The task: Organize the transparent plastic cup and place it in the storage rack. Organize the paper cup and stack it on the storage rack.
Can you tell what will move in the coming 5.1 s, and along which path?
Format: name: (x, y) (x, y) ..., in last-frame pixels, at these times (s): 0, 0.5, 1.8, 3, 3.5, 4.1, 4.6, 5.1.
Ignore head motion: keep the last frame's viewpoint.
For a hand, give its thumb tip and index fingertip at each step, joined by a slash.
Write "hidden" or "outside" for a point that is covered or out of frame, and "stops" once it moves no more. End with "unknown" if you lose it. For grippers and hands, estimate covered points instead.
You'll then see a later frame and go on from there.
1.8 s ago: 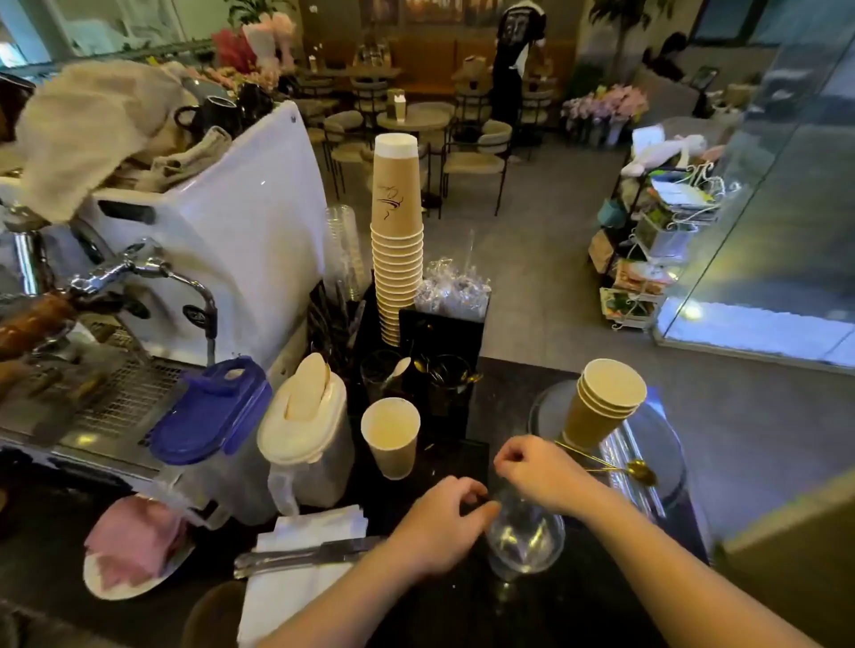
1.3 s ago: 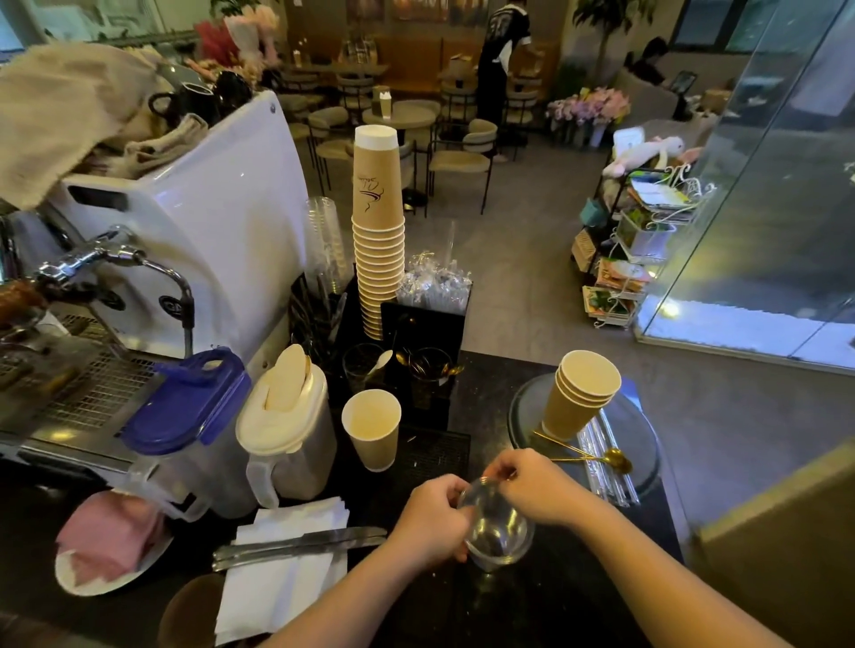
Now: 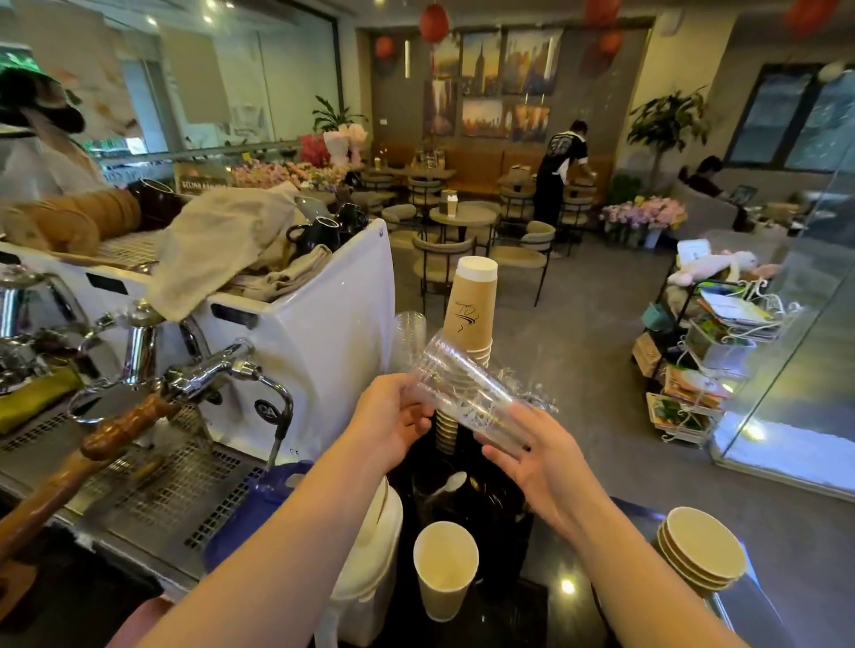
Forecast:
short stack of clear plastic cups: (469, 394) (431, 295) (407, 349) (409, 352) (408, 355) (406, 357) (405, 329) (405, 329)
left hand: (421, 388)/(430, 384) (385, 312)/(403, 311) (391, 367)/(400, 369) (399, 397)/(397, 404) (403, 399)/(402, 408) (396, 406)/(394, 405) (474, 371)/(480, 382) (727, 566)/(697, 500)
right hand: (508, 408)/(497, 401) (435, 283)/(465, 271) (384, 314)/(407, 303) (389, 315)/(412, 304) (391, 315)/(413, 301) (387, 310)/(414, 293) (484, 310)/(481, 315) (770, 515)/(767, 501)

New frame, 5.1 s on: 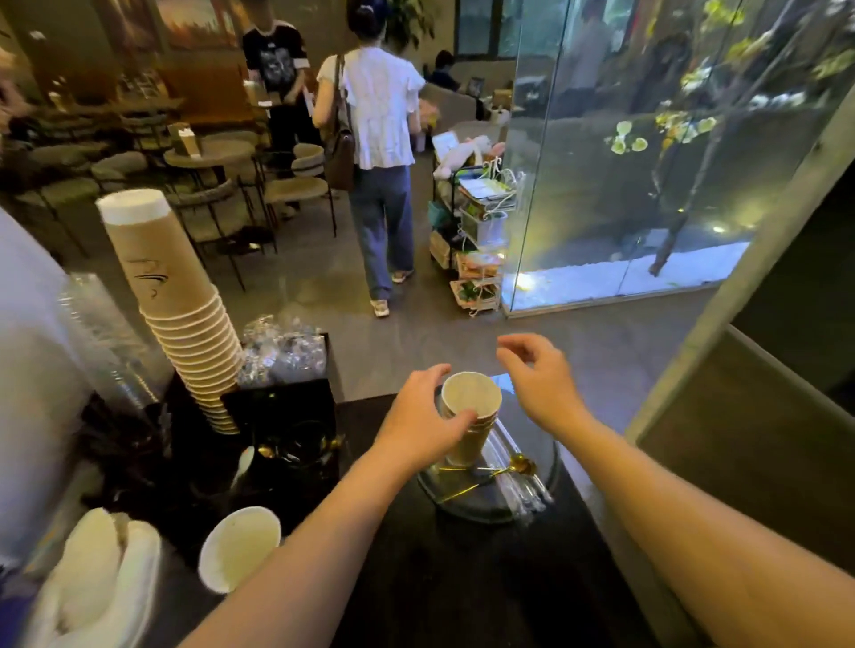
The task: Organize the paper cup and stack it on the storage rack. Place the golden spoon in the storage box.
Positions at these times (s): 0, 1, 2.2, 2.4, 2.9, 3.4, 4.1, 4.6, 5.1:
short stack of brown paper cups: (470, 417) (429, 329) (81, 89) (73, 121) (124, 206) (141, 237) (141, 230) stops
left hand: (476, 411)/(450, 367) (450, 328)/(388, 283) (67, 163)/(121, 199) (68, 193)/(93, 209) (120, 268)/(141, 269) (116, 287)/(133, 291) (190, 289)/(158, 264) (470, 425)/(470, 414) (487, 483)/(490, 467)
right hand: (499, 353)/(495, 343) (472, 353)/(460, 355) outside outside/(56, 28) (10, 120)/(81, 121) (58, 171)/(107, 154) (209, 221)/(223, 191) (467, 404)/(473, 394) (515, 464)/(504, 445)

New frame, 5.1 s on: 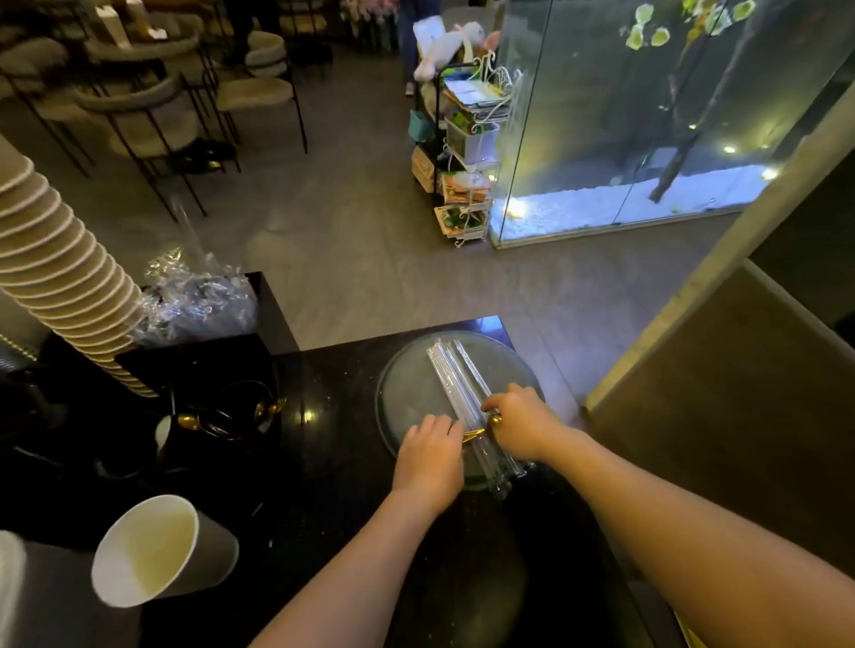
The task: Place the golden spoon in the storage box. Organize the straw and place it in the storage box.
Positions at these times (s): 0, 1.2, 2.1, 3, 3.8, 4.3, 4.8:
golden spoons: (477, 430) (237, 325) (214, 401) hidden hidden hidden hidden
bunch of wrapped straws: (470, 405) (470, 405) (470, 405) (470, 405) (467, 402) (467, 410) (383, 318)
left hand: (460, 448)/(465, 429) (246, 342)/(246, 332) (228, 393)/(227, 398) (258, 374)/(246, 343) (456, 440)/(443, 409) (456, 446)/(454, 409) (387, 333)/(392, 314)
right hand: (493, 425)/(482, 403) (228, 292)/(217, 289) (211, 384)/(214, 393) (281, 341)/(275, 331) (450, 419)/(491, 386) (470, 393)/(467, 407) (379, 324)/(370, 333)

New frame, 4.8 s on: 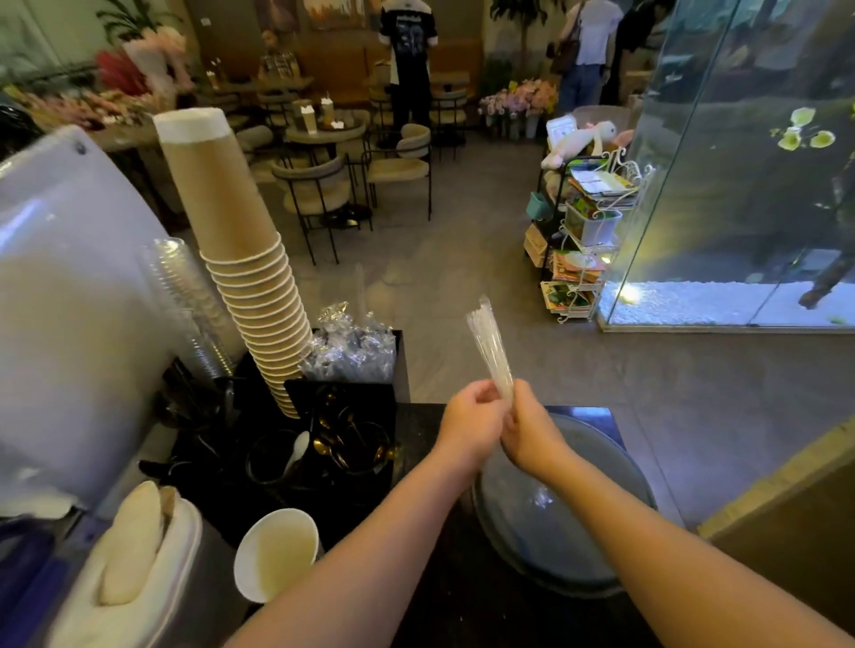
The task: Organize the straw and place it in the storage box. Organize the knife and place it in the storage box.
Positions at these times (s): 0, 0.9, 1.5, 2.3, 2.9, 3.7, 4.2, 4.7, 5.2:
bunch of wrapped straws: (508, 394) (333, 218) (321, 278) (344, 340) (345, 349) hidden hidden hidden hidden
left hand: (508, 408)/(514, 391) (393, 202)/(382, 188) (377, 249)/(366, 247) (374, 306)/(383, 291) (371, 332)/(374, 323) (283, 320)/(302, 314) outside outside outside
right hand: (497, 397)/(488, 404) (387, 263)/(381, 226) (349, 319)/(362, 322) (373, 332)/(379, 341) (380, 333)/(383, 356) (342, 319)/(328, 318) outside outside outside

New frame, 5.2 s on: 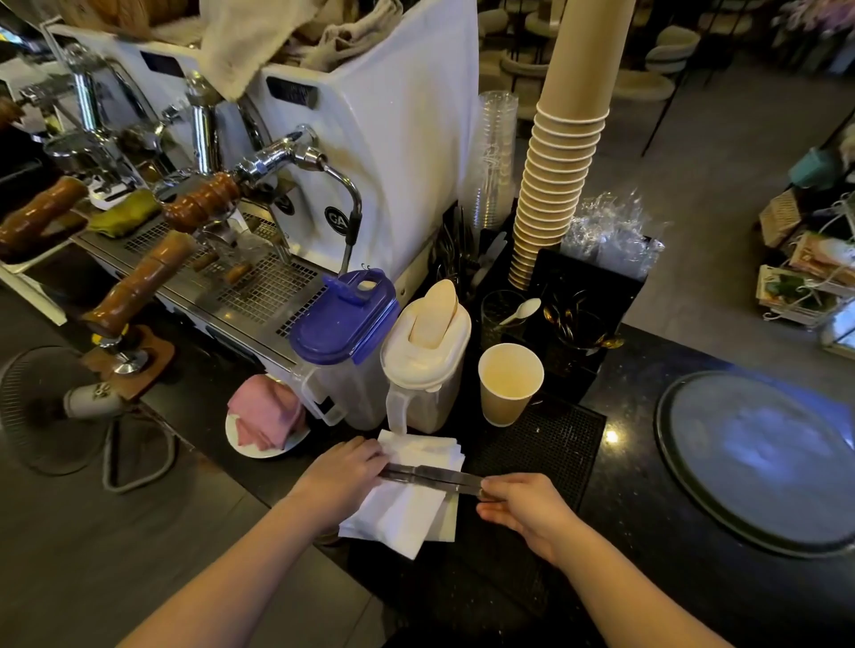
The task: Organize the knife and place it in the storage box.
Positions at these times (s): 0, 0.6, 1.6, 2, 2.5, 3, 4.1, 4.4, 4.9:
silver table knives: (417, 477) (419, 480) (504, 392) (537, 142) (478, 188) (462, 215) (466, 243) (468, 236) (464, 232)
left hand: (385, 474)/(392, 452) (381, 480)/(384, 471) (462, 447)/(462, 433) (508, 214)/(503, 221) (476, 225)/(465, 235) (470, 252)/(457, 260) (455, 273)/(450, 281) (450, 265)/(453, 270) (450, 243)/(463, 240)
right hand: (483, 485)/(480, 487) (483, 481)/(479, 481) (565, 347)/(560, 341) (586, 45)/(587, 41) (501, 120)/(492, 125) (474, 168)/(461, 186) (475, 211)/(477, 213) (473, 223)/(478, 219) (458, 218)/(470, 204)

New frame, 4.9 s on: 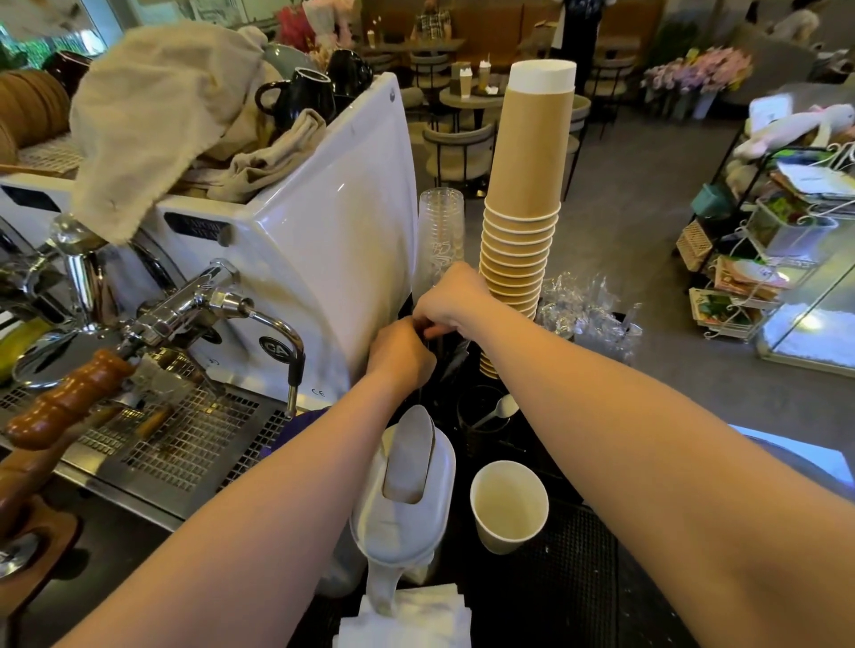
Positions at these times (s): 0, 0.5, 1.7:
silver table knives: (427, 339) (429, 339) (425, 360)
right hand: (419, 323)/(429, 307) (428, 328)/(433, 326) (425, 359)/(424, 362)

